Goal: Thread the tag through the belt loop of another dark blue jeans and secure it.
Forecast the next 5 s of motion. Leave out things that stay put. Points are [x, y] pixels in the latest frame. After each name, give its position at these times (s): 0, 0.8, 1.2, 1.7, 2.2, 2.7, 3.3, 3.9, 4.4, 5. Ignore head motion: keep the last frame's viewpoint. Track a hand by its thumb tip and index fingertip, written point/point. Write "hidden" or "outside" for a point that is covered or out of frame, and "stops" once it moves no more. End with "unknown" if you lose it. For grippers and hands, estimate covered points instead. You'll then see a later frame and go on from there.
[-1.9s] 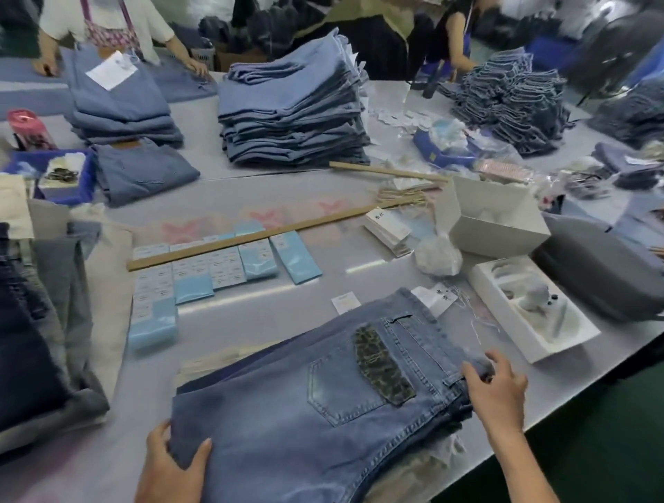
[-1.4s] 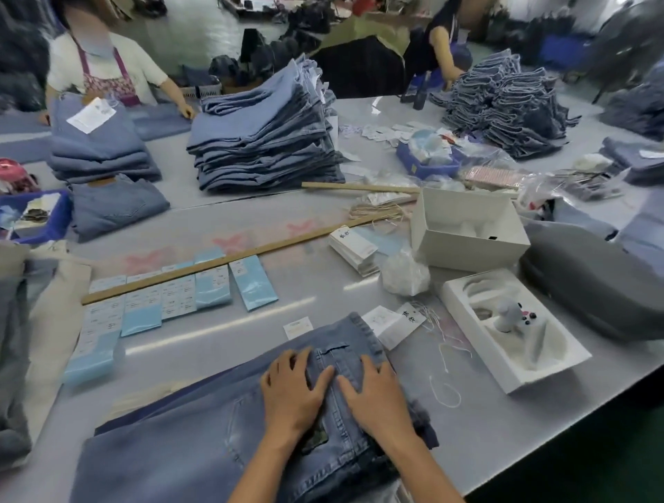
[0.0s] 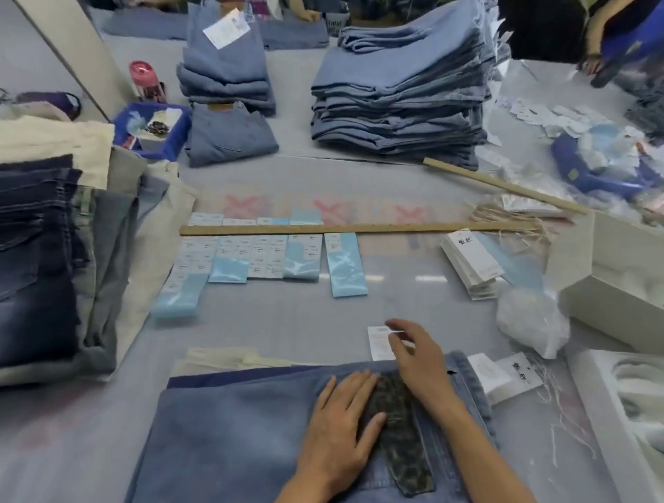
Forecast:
light blue jeans with camouflage pocket flap: [306, 441] [306, 441] [321, 453] [319, 450] [317, 466] [321, 476] [333, 489] [444, 416] stops
left hand: [384, 415]/[378, 378] [397, 392]/[386, 355] [485, 474]/[488, 448] [478, 452]/[469, 445] [460, 444]/[453, 432] [420, 442]/[429, 422] [436, 443]/[428, 415] [406, 435]/[422, 426] [311, 296]/[317, 276] [304, 284]/[305, 271]
right hand: [393, 337]/[387, 325] outside/[466, 473] outside [494, 478]/[497, 439] [459, 432]/[450, 440] [461, 421]/[455, 430] [461, 428]/[455, 431] [423, 407]/[419, 374] [355, 279]/[348, 272] [316, 265]/[314, 250]

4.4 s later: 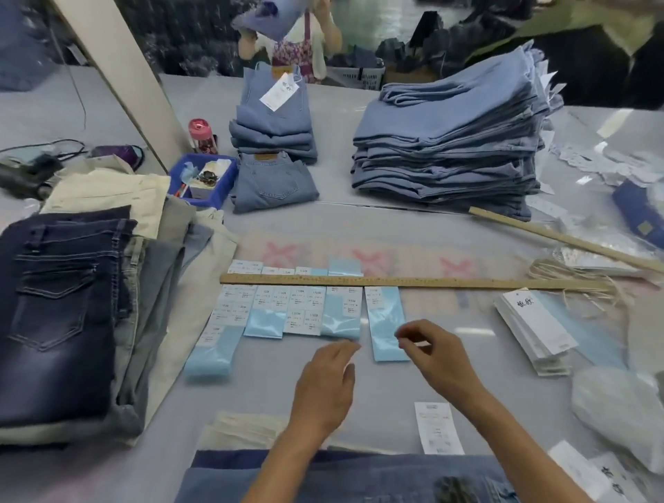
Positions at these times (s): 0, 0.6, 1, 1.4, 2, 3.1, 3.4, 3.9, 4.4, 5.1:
small white sticker label: [352, 306] [352, 306] [352, 306] [352, 306] [349, 298] outside outside outside outside outside
left hand: [351, 362]/[357, 338] [340, 341]/[342, 325] [342, 339]/[341, 321] [341, 340]/[341, 320] [341, 342]/[343, 322] [578, 440]/[568, 433] outside/[596, 470] outside [648, 502]/[650, 487] outside
right hand: [401, 346]/[395, 339] [353, 319]/[352, 303] [358, 311]/[355, 308] [352, 312]/[354, 312] [352, 298]/[356, 303] outside outside outside outside outside

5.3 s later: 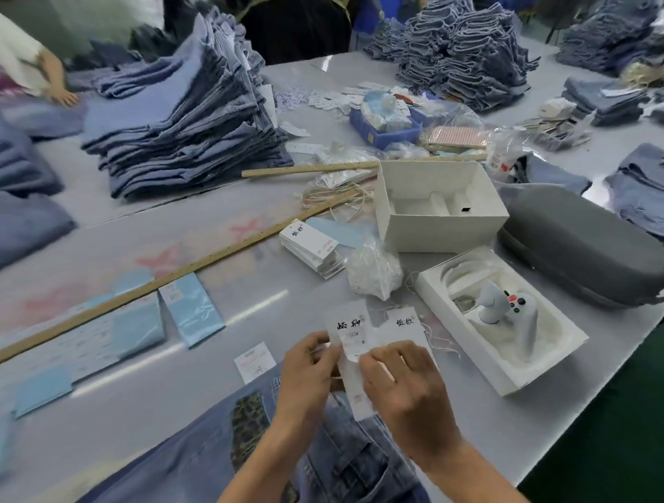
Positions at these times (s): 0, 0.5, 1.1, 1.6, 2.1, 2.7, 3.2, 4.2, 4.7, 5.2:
white hang tag with black characters: [356, 360] [307, 382] [295, 400] [293, 395] [302, 406] [236, 444] [238, 450] [239, 449] [248, 463] [253, 475]
small white sticker label: [356, 342] [305, 373] [292, 389] [290, 386] [299, 396] [239, 422] [240, 433] [243, 433] hidden hidden
white tag string: [433, 410] [433, 410] [433, 410] [433, 410] [421, 395] [257, 379] [253, 384] [246, 382] [237, 388] [216, 408]
left hand: [338, 340]/[346, 340] [298, 359]/[293, 344] [290, 388]/[281, 382] [276, 381]/[281, 386] [284, 393]/[282, 388] [231, 402]/[225, 393] [234, 407]/[217, 391] [232, 409]/[216, 387] [224, 419]/[229, 398] [223, 400]/[211, 390]
right hand: [370, 360]/[368, 356] [321, 360]/[331, 334] [326, 352]/[318, 354] [445, 418]/[452, 406] [422, 399]/[424, 394] [247, 373]/[244, 373] [236, 378]/[238, 374] [241, 390]/[238, 385] [240, 396]/[235, 388] [232, 407]/[229, 405]

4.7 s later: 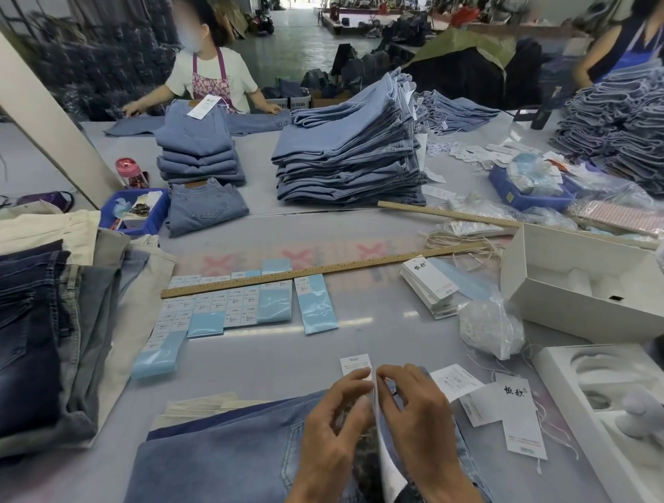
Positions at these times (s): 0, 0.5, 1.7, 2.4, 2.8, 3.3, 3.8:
light blue jeans with camouflage pocket flap: [275, 456] [275, 456] [320, 453] [330, 439] [322, 449] [326, 449] [320, 467]
white hang tag with black characters: [384, 441] [387, 453] hidden [467, 436] [467, 436] [467, 436] [454, 382]
white tag string: [377, 379] [361, 386] [407, 388] [397, 377] [386, 374] [393, 378] [382, 369]
left hand: [366, 398]/[375, 383] [362, 384]/[360, 371] [404, 381]/[402, 378] [387, 376]/[401, 379] [389, 374]/[392, 377] [390, 369]/[390, 383] [352, 320]/[356, 332]
right hand: [374, 387]/[375, 378] [370, 392]/[368, 389] [410, 394]/[412, 404] [400, 376]/[396, 381] [394, 383]/[393, 383] [393, 390]/[394, 393] [424, 412]/[430, 373]

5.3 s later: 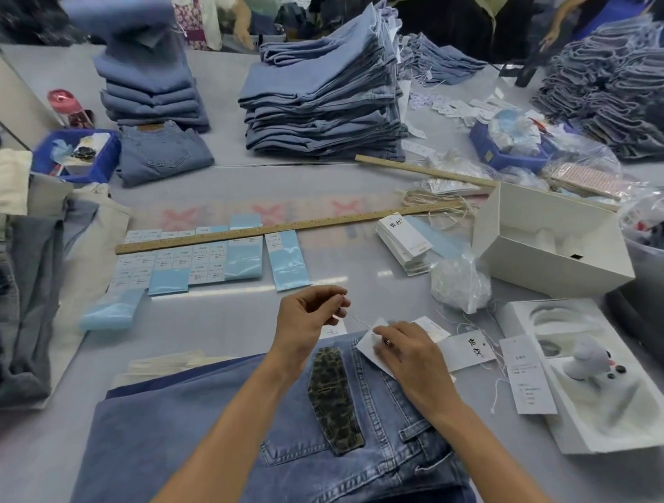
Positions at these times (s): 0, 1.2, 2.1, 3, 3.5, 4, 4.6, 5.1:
dark blue jeans with white stitching: hidden hidden hidden outside outside outside outside [72, 327]
white hang tag with black characters: [382, 347] [409, 360] stops
white tag string: [355, 316] [377, 336] [378, 339] [377, 336] hidden hidden hidden hidden
left hand: [339, 300]/[345, 294] [373, 331]/[371, 319] [384, 344]/[379, 333] [295, 355]/[296, 350] [69, 302]/[62, 289] outside outside unknown
right hand: [380, 343]/[377, 332] [380, 331]/[376, 333] [383, 342]/[377, 334] [318, 345]/[317, 342] unknown

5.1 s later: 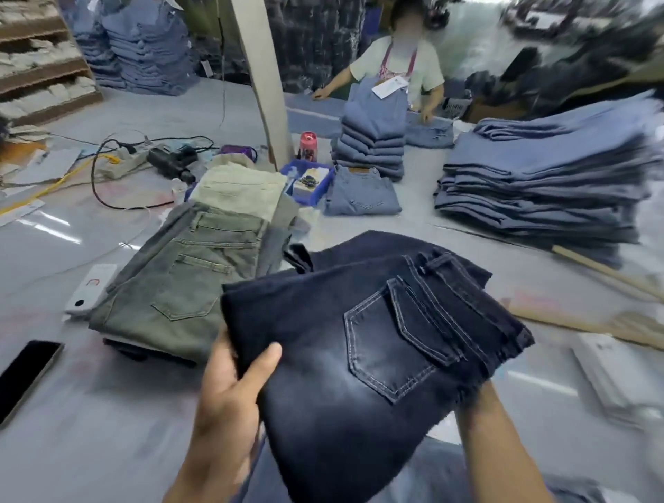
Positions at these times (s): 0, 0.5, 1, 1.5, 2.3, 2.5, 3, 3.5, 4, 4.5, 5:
dark blue jeans with white stitching: [323, 349] outside outside outside outside outside outside outside outside outside outside

